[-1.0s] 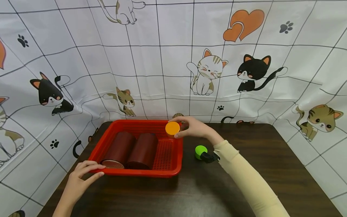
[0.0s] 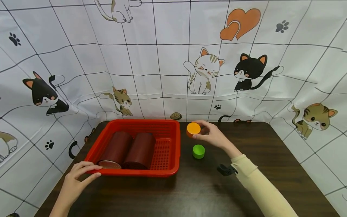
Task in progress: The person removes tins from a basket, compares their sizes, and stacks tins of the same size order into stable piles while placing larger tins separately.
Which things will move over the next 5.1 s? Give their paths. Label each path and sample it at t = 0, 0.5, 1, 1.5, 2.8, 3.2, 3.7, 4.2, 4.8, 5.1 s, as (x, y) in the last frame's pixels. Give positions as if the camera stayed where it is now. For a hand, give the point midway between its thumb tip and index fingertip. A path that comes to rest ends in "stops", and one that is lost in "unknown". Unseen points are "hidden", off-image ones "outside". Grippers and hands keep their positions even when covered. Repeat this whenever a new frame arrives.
small orange tin: (193, 130) (196, 134) (199, 136) (200, 139) (199, 145) stops
right hand: (190, 129) (194, 133) (197, 135) (198, 138) (197, 143) stops

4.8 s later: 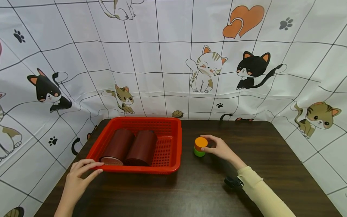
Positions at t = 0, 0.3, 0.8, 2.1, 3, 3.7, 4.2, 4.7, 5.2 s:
large maroon cylindrical tin: (142, 148) (142, 148) (142, 148) (142, 148) (143, 149) (149, 150) (154, 150) stops
right hand: (198, 142) (199, 140) (192, 132) (140, 127) (140, 136) (147, 132) (152, 131) (154, 130) (141, 134)

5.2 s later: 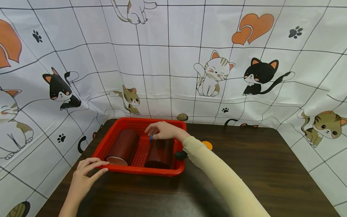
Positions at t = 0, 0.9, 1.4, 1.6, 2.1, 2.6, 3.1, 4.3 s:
right hand: (147, 135) (150, 141) (152, 141) (152, 139) (145, 133) (139, 132) (145, 132) (147, 140)

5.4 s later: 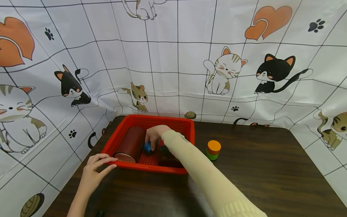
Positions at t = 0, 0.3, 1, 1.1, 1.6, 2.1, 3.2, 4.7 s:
small blue tin: (149, 148) (149, 147) (148, 148) (148, 148) (148, 146) (149, 142) (165, 129) (207, 121)
right hand: (148, 148) (148, 147) (147, 148) (146, 148) (146, 147) (146, 142) (163, 130) (203, 122)

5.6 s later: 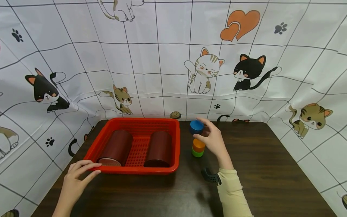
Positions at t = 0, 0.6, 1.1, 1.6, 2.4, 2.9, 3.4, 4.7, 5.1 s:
small blue tin: (197, 127) (199, 133) (200, 134) (200, 136) stops
right hand: (193, 126) (196, 132) (198, 133) (199, 136) stops

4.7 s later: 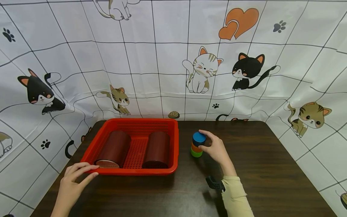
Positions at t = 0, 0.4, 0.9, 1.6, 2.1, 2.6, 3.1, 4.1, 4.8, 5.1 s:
right hand: (197, 138) (197, 138) (197, 138) (197, 138) (196, 138) (196, 137) (196, 133) (181, 124) (162, 120) (153, 121)

